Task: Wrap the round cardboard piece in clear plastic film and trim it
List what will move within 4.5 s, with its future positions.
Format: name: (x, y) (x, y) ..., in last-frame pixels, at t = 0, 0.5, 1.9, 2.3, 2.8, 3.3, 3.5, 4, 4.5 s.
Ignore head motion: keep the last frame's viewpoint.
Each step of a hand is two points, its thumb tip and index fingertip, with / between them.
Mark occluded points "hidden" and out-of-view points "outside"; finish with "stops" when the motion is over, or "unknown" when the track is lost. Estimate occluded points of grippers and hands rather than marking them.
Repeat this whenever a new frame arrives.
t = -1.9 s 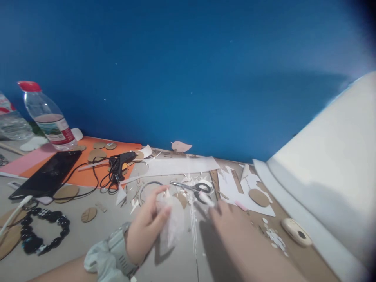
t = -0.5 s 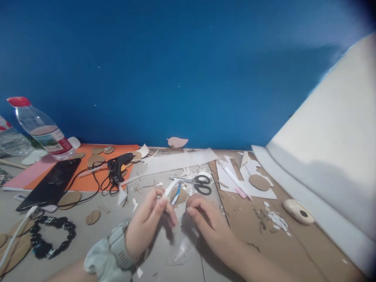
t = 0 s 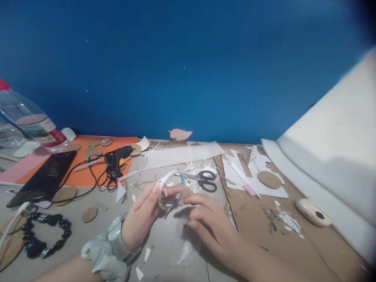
white tape roll: (171, 190) (169, 189) (158, 179) (172, 178) (177, 180) (176, 179) (178, 185) (178, 186) (184, 198)
left hand: (160, 182)/(176, 186) (161, 183)/(171, 182) (145, 172)/(154, 176) (151, 178)/(158, 178) (156, 179)/(164, 180) (156, 179)/(164, 179) (159, 182)/(166, 182) (160, 179)/(169, 185) (169, 180)/(174, 194)
right hand: (192, 222)/(190, 227) (182, 242)/(182, 244) (185, 227)/(180, 228) (198, 196)/(188, 192) (192, 195)/(189, 199) (194, 192)/(192, 199) (201, 188)/(197, 192) (204, 184)/(197, 182) (210, 180)/(200, 177)

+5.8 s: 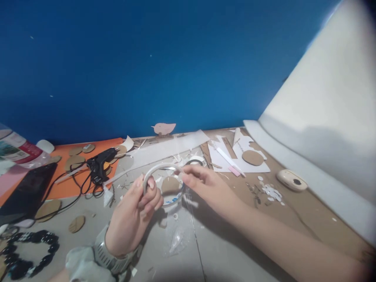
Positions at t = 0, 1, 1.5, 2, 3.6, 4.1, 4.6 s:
white tape roll: (164, 185) (171, 198) (168, 195) (160, 192) (142, 187) (140, 185) (154, 192)
left hand: (148, 176)/(153, 187) (154, 182)/(161, 195) (152, 181)/(159, 190) (152, 185)/(164, 182) (150, 192)/(153, 192) (156, 196)/(151, 189) (164, 210)/(170, 200)
right hand: (183, 170)/(178, 174) (191, 167)/(182, 165) (183, 175)/(180, 177) (186, 177)/(182, 167) unknown

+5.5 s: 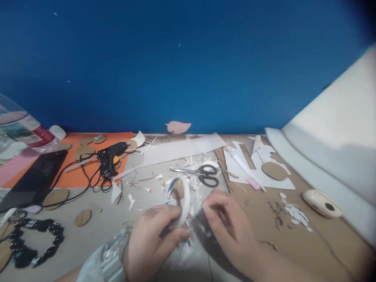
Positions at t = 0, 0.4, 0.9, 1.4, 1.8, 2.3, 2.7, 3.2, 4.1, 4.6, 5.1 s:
white tape roll: (178, 201) (169, 195) (169, 193) (170, 194) (169, 194) (172, 195) (169, 195) (174, 201) (177, 200) (176, 197) (176, 196)
left hand: (187, 224)/(185, 221) (180, 217)/(177, 223) (178, 216)/(177, 222) (178, 216)/(175, 224) (177, 213)/(174, 221) (181, 213)/(179, 217) (181, 214)/(179, 215) (183, 216)/(185, 204) (184, 216)/(189, 216) (183, 215)/(190, 212) (182, 212)/(189, 206)
right hand: (205, 208)/(202, 206) (194, 236)/(182, 220) (196, 229)/(183, 214) (195, 226)/(183, 209) (193, 229)/(184, 222) (191, 228)/(181, 218) (193, 225)/(184, 213) (193, 220)/(185, 208) (196, 225)/(185, 213) (197, 224)/(187, 216) (200, 222)/(192, 197)

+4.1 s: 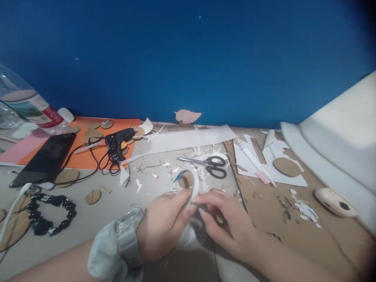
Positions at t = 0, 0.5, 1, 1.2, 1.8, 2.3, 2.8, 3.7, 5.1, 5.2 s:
white tape roll: (186, 186) (184, 184) (184, 183) (182, 180) (175, 176) (177, 177) (173, 173) stops
black-handled scissors: (207, 164) (207, 164) (207, 164) (207, 164) (207, 164) (210, 166) (211, 165) (197, 186) stops
left hand: (193, 202)/(196, 202) (191, 201)/(197, 200) (190, 198)/(197, 193) (187, 192)/(193, 183) (179, 188)/(189, 178) (178, 189)/(189, 180) (176, 185)/(185, 182) (174, 187)/(180, 176) (177, 185)/(184, 188) (177, 185)/(183, 186)
right hand: (204, 211)/(194, 199) (205, 210)/(197, 202) (209, 208)/(202, 184) (212, 204)/(194, 189) (229, 174)/(220, 167) (229, 174)/(225, 173) (220, 177)/(217, 173) (207, 200)/(204, 188) (206, 199)/(206, 195) (205, 199)/(206, 196)

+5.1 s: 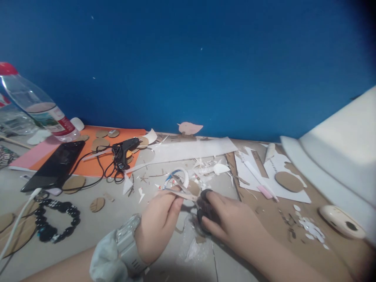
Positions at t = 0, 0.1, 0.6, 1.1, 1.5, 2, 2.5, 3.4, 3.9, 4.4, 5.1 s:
white tape roll: (177, 183) (178, 183) (177, 185) (178, 185) (178, 184) (178, 183) (178, 183) (177, 182) (178, 183) (165, 167) (154, 164)
black-handled scissors: (197, 200) (197, 200) (197, 201) (198, 199) (197, 200) (197, 200) (198, 200) (198, 198) (199, 196) (203, 190) (199, 195)
left hand: (180, 197)/(186, 200) (180, 197)/(185, 198) (180, 199)/(187, 197) (179, 199)/(185, 189) (181, 199)/(191, 192) (182, 198)/(189, 197) (181, 197)/(188, 198) (181, 197)/(185, 203) (182, 197)/(188, 197) (173, 187)/(178, 177) (162, 172)/(161, 164)
right hand: (208, 213)/(208, 209) (207, 213)/(208, 209) (208, 212)/(207, 206) (208, 213)/(207, 204) (208, 213)/(208, 206) (207, 214)/(208, 207) (206, 213)/(209, 208) (205, 210)/(209, 208) (208, 208)/(205, 202) (212, 202)/(211, 197) (207, 202)/(207, 191)

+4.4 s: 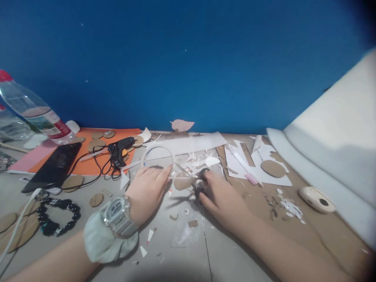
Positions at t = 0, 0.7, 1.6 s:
white tape roll: (158, 161) (148, 159) (148, 159)
left hand: (166, 178)/(170, 169) (156, 166)/(154, 159) (170, 183)/(174, 176)
right hand: (202, 190)/(201, 185) (198, 190)/(197, 180) (198, 189)/(196, 175)

